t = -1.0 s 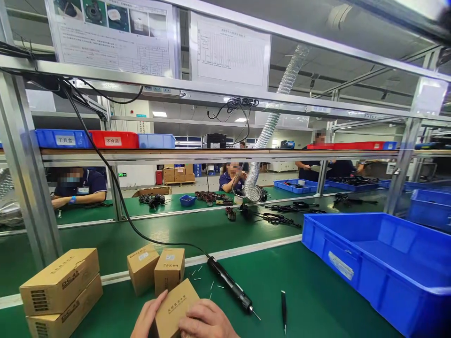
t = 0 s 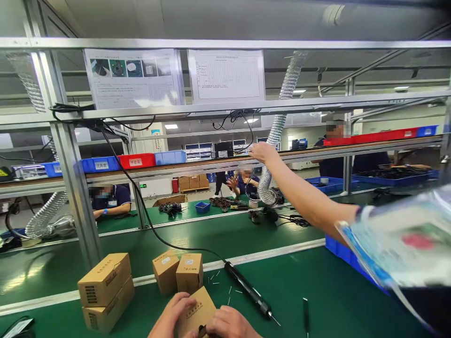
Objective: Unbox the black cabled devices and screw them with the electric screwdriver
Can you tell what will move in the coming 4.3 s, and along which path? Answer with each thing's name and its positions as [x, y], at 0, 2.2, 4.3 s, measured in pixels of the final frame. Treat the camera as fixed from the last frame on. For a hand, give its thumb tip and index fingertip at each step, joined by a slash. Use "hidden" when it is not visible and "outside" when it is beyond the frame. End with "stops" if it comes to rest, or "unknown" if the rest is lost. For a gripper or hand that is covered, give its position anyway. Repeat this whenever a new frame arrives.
small cardboard box: [195, 314] [192, 330] [170, 326]
left hand: [197, 334]/[198, 302] outside outside/[161, 330]
right hand: outside/[207, 333] [205, 332]/[194, 313] unknown

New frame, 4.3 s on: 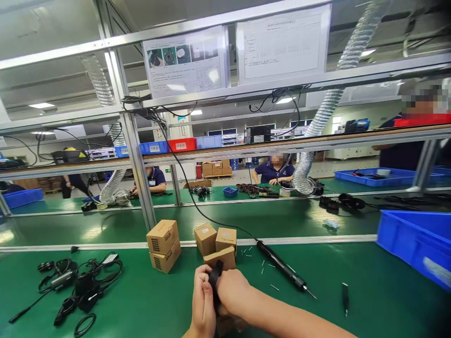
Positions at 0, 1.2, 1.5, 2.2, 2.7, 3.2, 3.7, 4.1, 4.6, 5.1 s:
small cardboard box: [221, 277] [193, 303] [198, 305] [208, 321] [199, 314] [220, 320] [216, 322] [206, 310] [196, 310] [195, 306]
black cabled device: hidden [242, 309] [274, 322] [287, 322] [276, 313] stops
black round cap: hidden [232, 281] [224, 281] [216, 295] [182, 313] [201, 310] hidden hidden hidden hidden
left hand: [205, 282]/[213, 279] [218, 293]/[226, 288] [217, 289]/[219, 291] [211, 302]/[204, 301] [175, 321]/[180, 323] [192, 325]/[195, 319] outside/[199, 327] [195, 337]/[201, 316] [194, 325]/[185, 309] [189, 326]/[181, 301]

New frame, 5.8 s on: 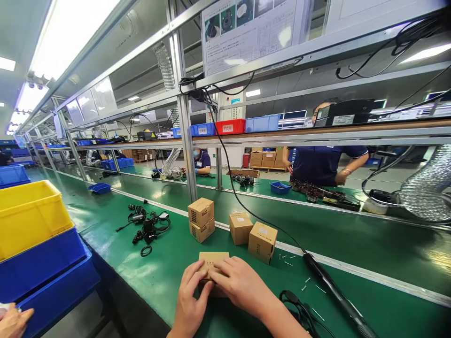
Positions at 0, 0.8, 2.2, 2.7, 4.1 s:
small cardboard box: [214, 272] [211, 267] [203, 201] [201, 196] [201, 196]
black cabled device: [303, 317] [303, 317] [303, 317] [316, 336] [274, 279]
electric screwdriver: [338, 297] [338, 297] hidden [343, 304] [324, 264]
left hand: [208, 280]/[207, 272] [209, 285]/[206, 270] [203, 198]/[194, 188] outside/[292, 312] [269, 313]/[268, 295]
right hand: [218, 285]/[210, 273] [218, 292]/[214, 287] [287, 236]/[278, 233] [312, 253]/[310, 252] [291, 248]/[299, 245]

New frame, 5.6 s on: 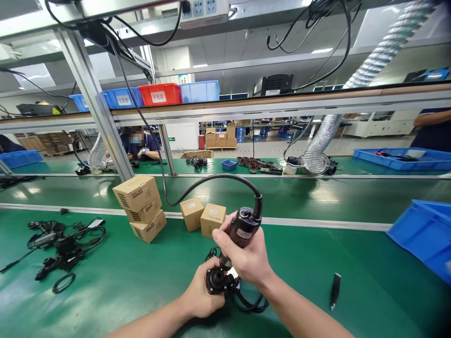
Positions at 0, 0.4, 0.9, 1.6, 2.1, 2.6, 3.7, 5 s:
electric screwdriver: [237, 237] [245, 243] [233, 242] [235, 244] [241, 236] [237, 235] [243, 233] [235, 232]
left hand: [221, 298]/[226, 279] [222, 297]/[221, 276] [222, 298]/[220, 278] [223, 297]/[222, 278] [223, 298]/[223, 277] [223, 298]/[225, 277] [222, 299]/[224, 274] [218, 296]/[217, 271]
right hand: [214, 234]/[222, 234] [221, 240]/[229, 233] [211, 237]/[219, 234] [210, 238]/[219, 237] [220, 228]/[228, 222] [215, 228]/[223, 222] [224, 225]/[233, 219] [214, 224]/[225, 220]

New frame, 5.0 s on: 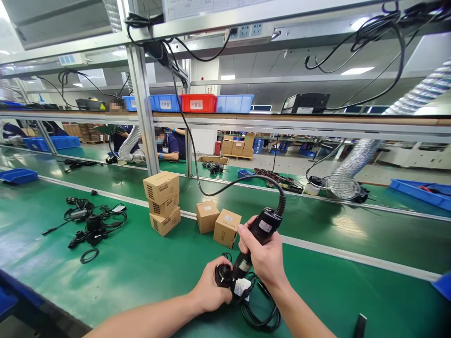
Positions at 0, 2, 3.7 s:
black cabled device: [236, 284] [222, 266] hidden
electric screwdriver: [256, 241] [285, 248] hidden
left hand: [228, 302]/[229, 276] [237, 287]/[226, 264] unknown
right hand: [239, 228]/[246, 227] [236, 265]/[235, 266] unknown

